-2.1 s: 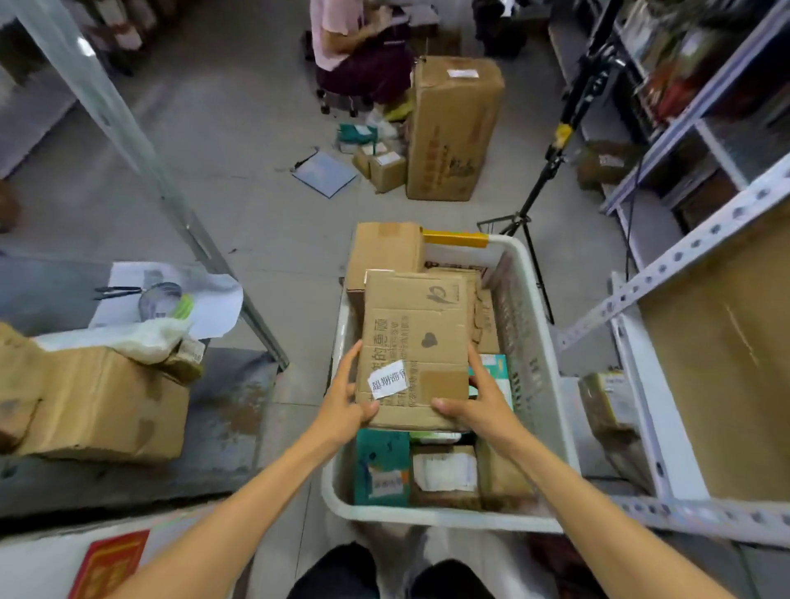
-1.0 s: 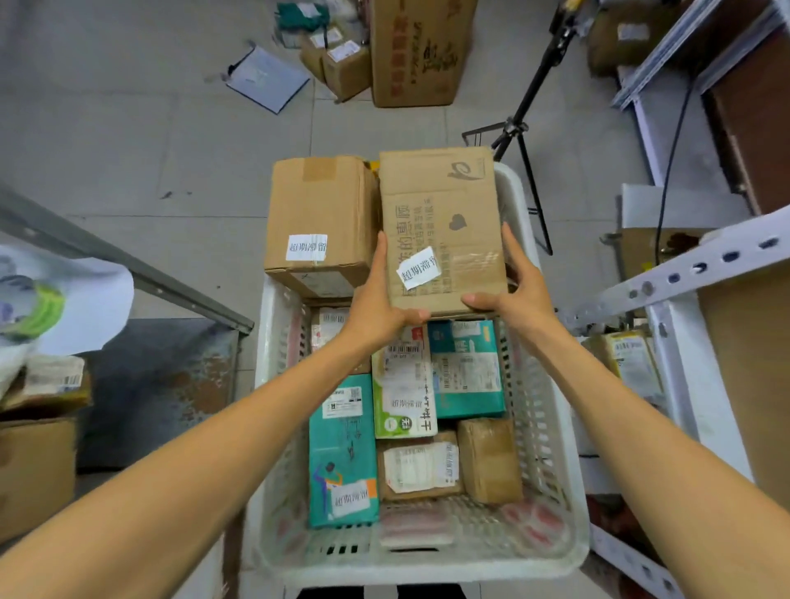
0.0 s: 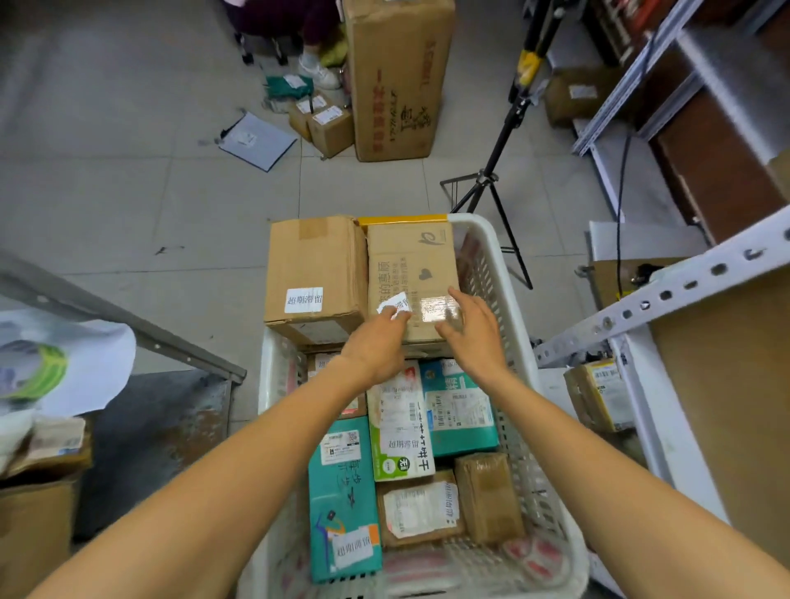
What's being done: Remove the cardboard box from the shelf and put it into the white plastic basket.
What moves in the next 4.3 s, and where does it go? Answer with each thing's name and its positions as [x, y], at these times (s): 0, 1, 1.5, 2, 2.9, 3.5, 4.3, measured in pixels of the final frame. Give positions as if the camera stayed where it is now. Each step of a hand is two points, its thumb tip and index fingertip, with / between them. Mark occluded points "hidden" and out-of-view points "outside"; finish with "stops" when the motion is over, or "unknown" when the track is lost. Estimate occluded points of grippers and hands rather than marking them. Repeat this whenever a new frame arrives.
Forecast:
brown cardboard box with heart mark: [415, 282] [475, 360] stops
left hand: [397, 344]/[407, 305] [75, 510]/[59, 426] unknown
right hand: [437, 322]/[452, 285] [277, 426]/[261, 322] unknown

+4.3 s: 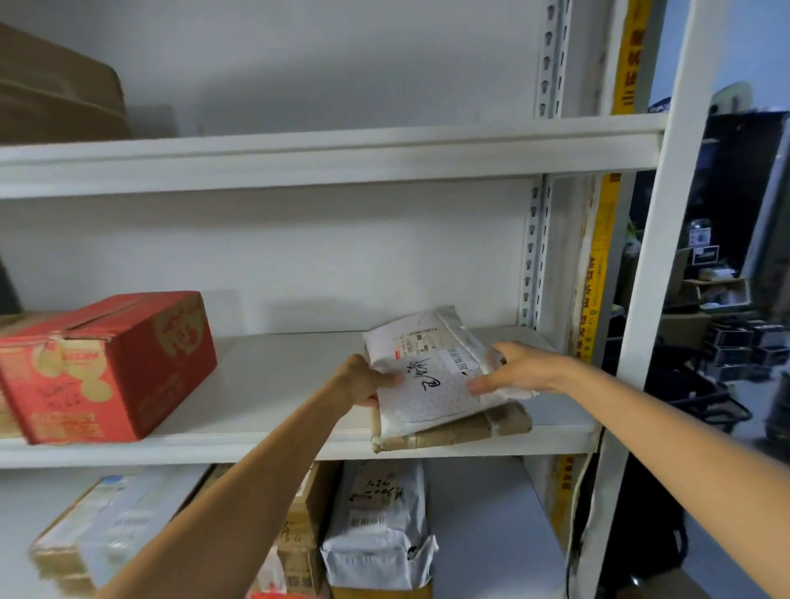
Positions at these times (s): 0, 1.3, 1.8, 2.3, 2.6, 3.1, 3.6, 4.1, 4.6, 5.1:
white bubble mailer: [434, 371] [417, 400] [409, 483] outside hidden hidden hidden hidden hidden hidden
left hand: [402, 381]/[383, 382] [371, 452]/[359, 369] [357, 533]/[384, 434] outside unknown
right hand: [462, 389]/[483, 360] [436, 465]/[476, 369] outside/[497, 477] unknown

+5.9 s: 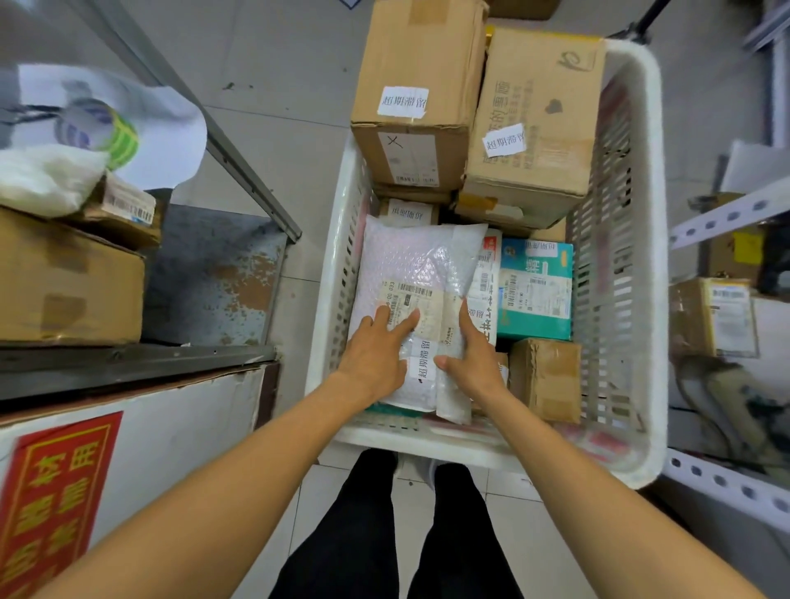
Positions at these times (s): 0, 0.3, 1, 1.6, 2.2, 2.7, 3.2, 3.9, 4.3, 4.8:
white bubble mailer: [417, 311] [417, 320] [416, 350] stops
left hand: [407, 353]/[416, 301] [393, 362]/[415, 310] [388, 329]/[398, 287] [360, 398]/[318, 363] unknown
right hand: [434, 358]/[464, 300] [436, 367]/[462, 303] [446, 335]/[459, 296] [408, 372]/[415, 277] unknown

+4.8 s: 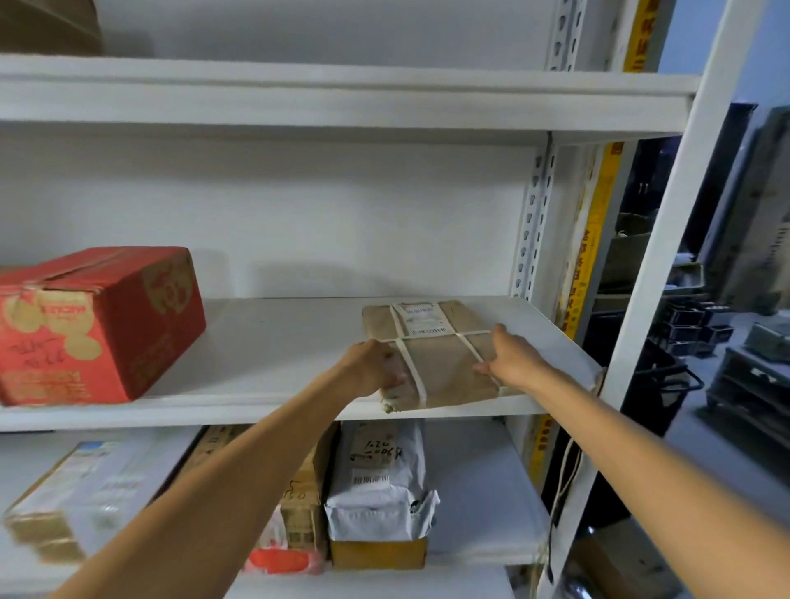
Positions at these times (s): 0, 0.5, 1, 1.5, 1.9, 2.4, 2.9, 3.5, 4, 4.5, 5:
flat brown parcel tied with white string: [432, 352] [435, 386] [431, 398] [430, 402] [497, 495] hidden hidden hidden hidden hidden hidden
left hand: [406, 377]/[393, 356] [383, 416]/[366, 355] [373, 443]/[362, 370] [367, 438]/[362, 360] [417, 526]/[429, 415] unknown
right hand: [470, 368]/[492, 341] [470, 413]/[508, 367] [472, 436]/[503, 370] [480, 458]/[503, 375] outside/[640, 520] unknown

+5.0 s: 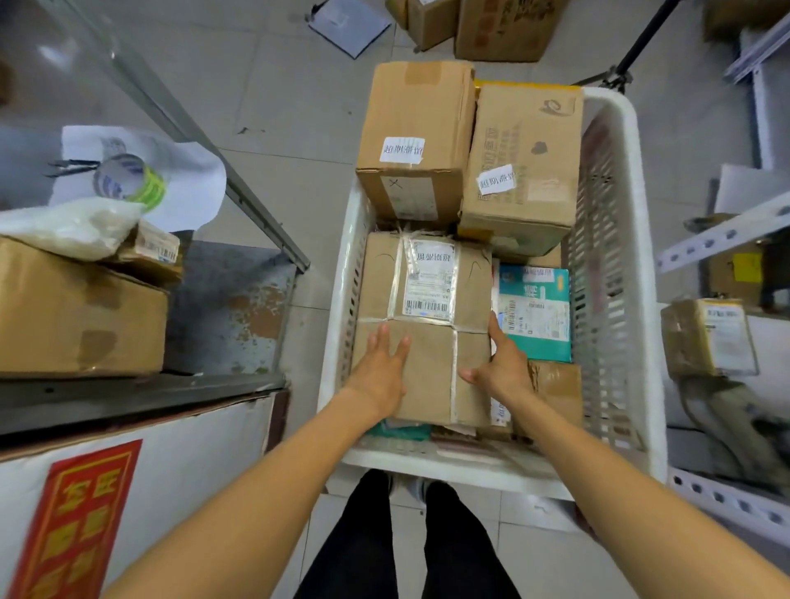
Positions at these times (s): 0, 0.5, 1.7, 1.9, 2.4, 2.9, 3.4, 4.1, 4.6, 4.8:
flat brown parcel tied with white string: [423, 329] [420, 357] [420, 357] [420, 357] [420, 357] hidden hidden hidden hidden hidden
left hand: [401, 380]/[404, 327] [400, 342]/[400, 326] [205, 182]/[204, 150] outside/[2, 377] unknown
right hand: [458, 375]/[489, 314] [475, 357]/[490, 331] [380, 152]/[377, 28] [153, 303]/[116, 130] unknown

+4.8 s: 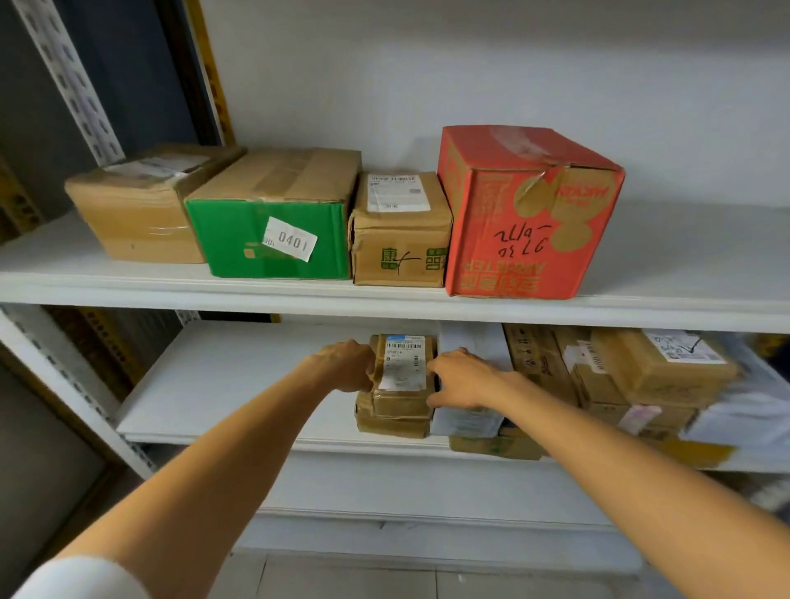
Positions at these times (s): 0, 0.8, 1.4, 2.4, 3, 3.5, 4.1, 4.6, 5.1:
small taped cardboard box with blue-marked label: [402, 374] [404, 374] [384, 368] [341, 387] [337, 392] [320, 393] [287, 399] [246, 393] [246, 388]
left hand: [372, 386]/[374, 371] [403, 383]/[393, 383] [353, 394]/[353, 392] [328, 421]/[305, 388] [312, 404]/[302, 389] [260, 390]/[291, 401] [256, 419]/[247, 394] [209, 399]/[210, 379] [201, 397]/[204, 377]
right hand: [428, 401]/[438, 390] [431, 400]/[429, 382] [394, 389]/[403, 344] [354, 420]/[377, 367] [366, 390]/[367, 384] [333, 380]/[334, 377] [289, 416]/[300, 381] [237, 411]/[250, 378] [232, 405]/[245, 380]

